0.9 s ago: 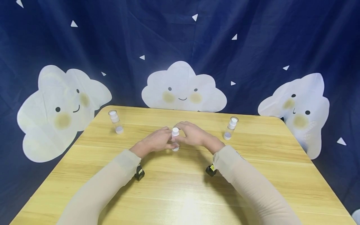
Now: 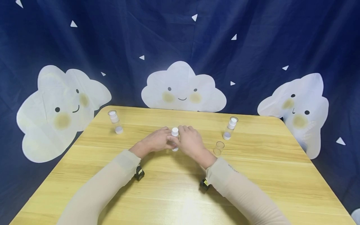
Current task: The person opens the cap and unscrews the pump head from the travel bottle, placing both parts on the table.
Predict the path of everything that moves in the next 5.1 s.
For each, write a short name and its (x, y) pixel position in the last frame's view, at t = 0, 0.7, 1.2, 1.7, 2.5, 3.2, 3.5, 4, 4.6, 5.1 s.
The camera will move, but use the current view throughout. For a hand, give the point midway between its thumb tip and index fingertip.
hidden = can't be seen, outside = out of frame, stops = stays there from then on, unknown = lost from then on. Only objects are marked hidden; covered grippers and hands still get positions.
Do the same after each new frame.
white pump head: (175, 133) (175, 133) (175, 132) (175, 131) (180, 129) (186, 128) (189, 129) (192, 133) (194, 137) (195, 140)
right hand: (172, 137) (172, 136) (171, 137) (171, 135) (176, 133) (184, 130) (186, 131) (190, 136) (193, 140) (194, 142)

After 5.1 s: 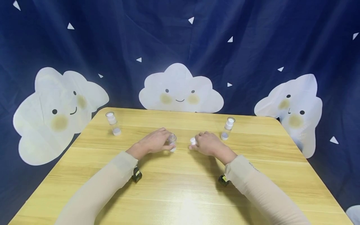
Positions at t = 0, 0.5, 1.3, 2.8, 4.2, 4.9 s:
left hand: (172, 143) (172, 143) (172, 143) (170, 141) (136, 135) (112, 135)
right hand: (192, 145) (191, 148) (189, 148) (188, 149) (169, 131) (147, 136)

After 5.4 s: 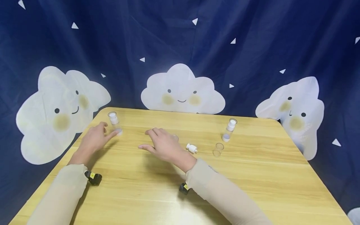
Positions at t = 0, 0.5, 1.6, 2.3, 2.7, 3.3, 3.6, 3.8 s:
clear travel bottle with white pump: (116, 125) (116, 125) (117, 128) (117, 134) (119, 137) (122, 142) stops
clear plastic cap: (113, 117) (113, 117) (113, 120) (115, 126) (116, 130) (118, 134) stops
left hand: (110, 128) (113, 127) (116, 130) (119, 137) (120, 142) (123, 143) stops
right hand: (141, 141) (138, 141) (133, 141) (130, 138) (122, 136) (116, 137) stops

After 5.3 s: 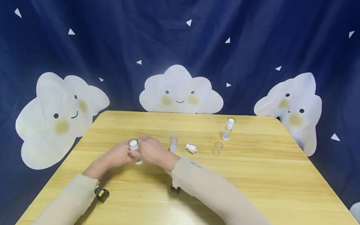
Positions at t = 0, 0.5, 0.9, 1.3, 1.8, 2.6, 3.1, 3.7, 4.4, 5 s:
clear travel bottle with white pump: (136, 153) (143, 155) (151, 157) (158, 158) (167, 159) (173, 159) stops
clear plastic cap: (134, 145) (141, 148) (149, 149) (156, 150) (166, 152) (173, 151) stops
left hand: (139, 153) (146, 158) (154, 158) (161, 160) (168, 163) (172, 162) (171, 160) (171, 161) (172, 165) (171, 165)
right hand: (132, 149) (140, 152) (147, 154) (154, 155) (163, 154) (171, 157) (171, 158) (168, 152) (168, 155) (167, 155)

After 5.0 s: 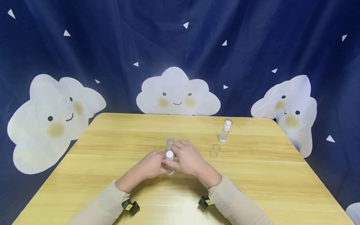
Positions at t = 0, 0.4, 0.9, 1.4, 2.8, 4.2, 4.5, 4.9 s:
clear plastic cap: (169, 155) (169, 154) (169, 154) (169, 154) (179, 138) (202, 150) (206, 152) (209, 154)
right hand: (164, 157) (164, 155) (164, 155) (164, 153) (177, 142) (199, 155) (203, 156) (206, 158)

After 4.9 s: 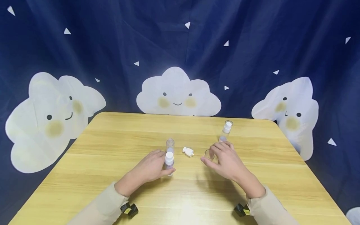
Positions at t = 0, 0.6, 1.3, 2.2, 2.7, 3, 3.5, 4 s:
clear plastic cap: (209, 156) (214, 159) (221, 166) stops
right hand: (206, 160) (210, 163) (220, 170) (220, 171) (212, 164) (199, 161) (183, 160) (173, 161)

